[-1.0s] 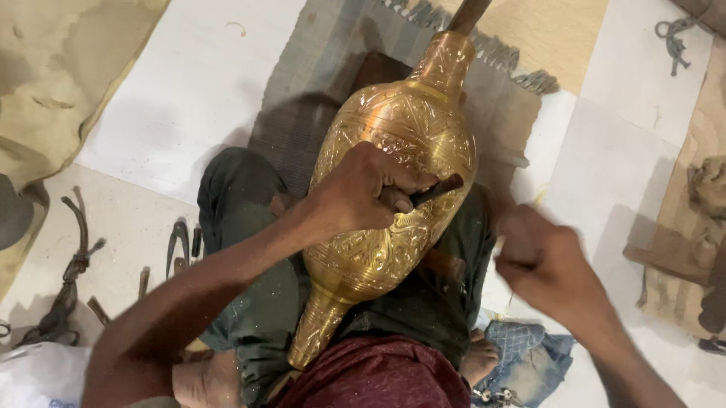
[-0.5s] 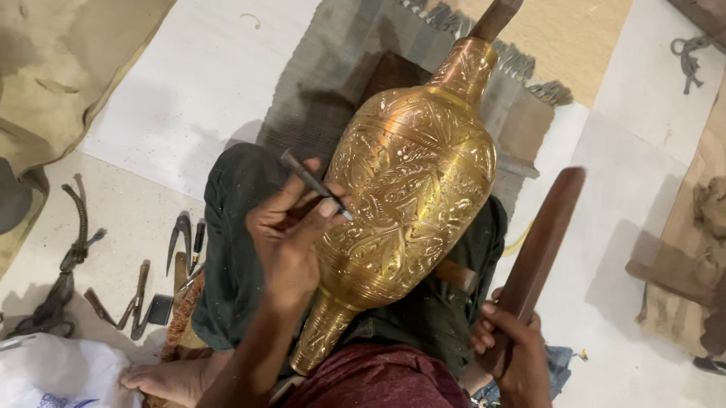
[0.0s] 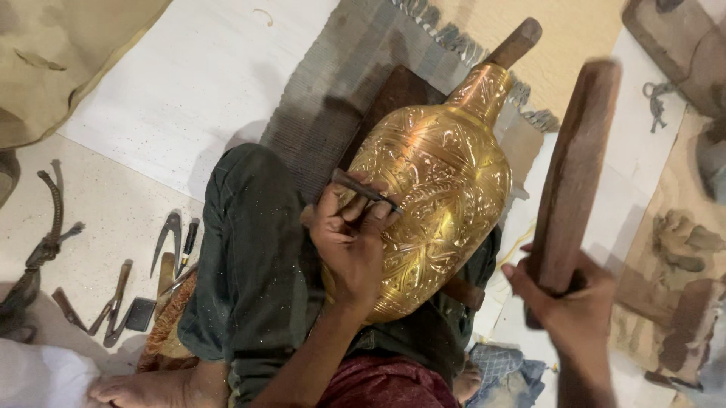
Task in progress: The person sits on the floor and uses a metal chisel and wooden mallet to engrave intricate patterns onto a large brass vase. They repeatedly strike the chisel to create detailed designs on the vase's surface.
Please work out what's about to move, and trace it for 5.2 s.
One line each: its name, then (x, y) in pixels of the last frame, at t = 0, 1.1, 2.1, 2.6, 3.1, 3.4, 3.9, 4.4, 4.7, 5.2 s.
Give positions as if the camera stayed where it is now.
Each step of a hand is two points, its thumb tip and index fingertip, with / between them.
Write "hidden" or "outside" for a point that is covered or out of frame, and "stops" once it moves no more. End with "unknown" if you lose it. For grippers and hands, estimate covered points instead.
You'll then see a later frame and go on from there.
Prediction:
engraved brass vase: (422, 206) (410, 218) stops
metal chisel: (366, 192) (386, 198) (382, 196) (392, 206) (389, 202) (390, 204) (399, 213) (398, 215) (395, 217) (403, 227)
wooden mallet stick: (573, 190) (377, 155) (309, 118) (378, 166) (344, 154) (349, 148) (384, 179) (356, 170) (316, 134) (378, 196)
left hand: (384, 204)/(370, 179) (379, 215)/(379, 187) (391, 210)/(389, 196) (391, 214)/(389, 195) (395, 219)/(396, 201) (397, 218)/(400, 203) (397, 225)/(400, 207) (400, 229)/(399, 204) (405, 234)/(402, 212) (402, 238)/(403, 221)
right hand: (510, 271)/(526, 255) (478, 157)/(495, 149) (405, 133)/(412, 121) (469, 160)/(481, 153) (447, 147)/(454, 138) (444, 154)/(464, 155) (499, 182)/(510, 166) (484, 184)/(485, 168) (464, 175)/(464, 159) (505, 220)/(498, 204)

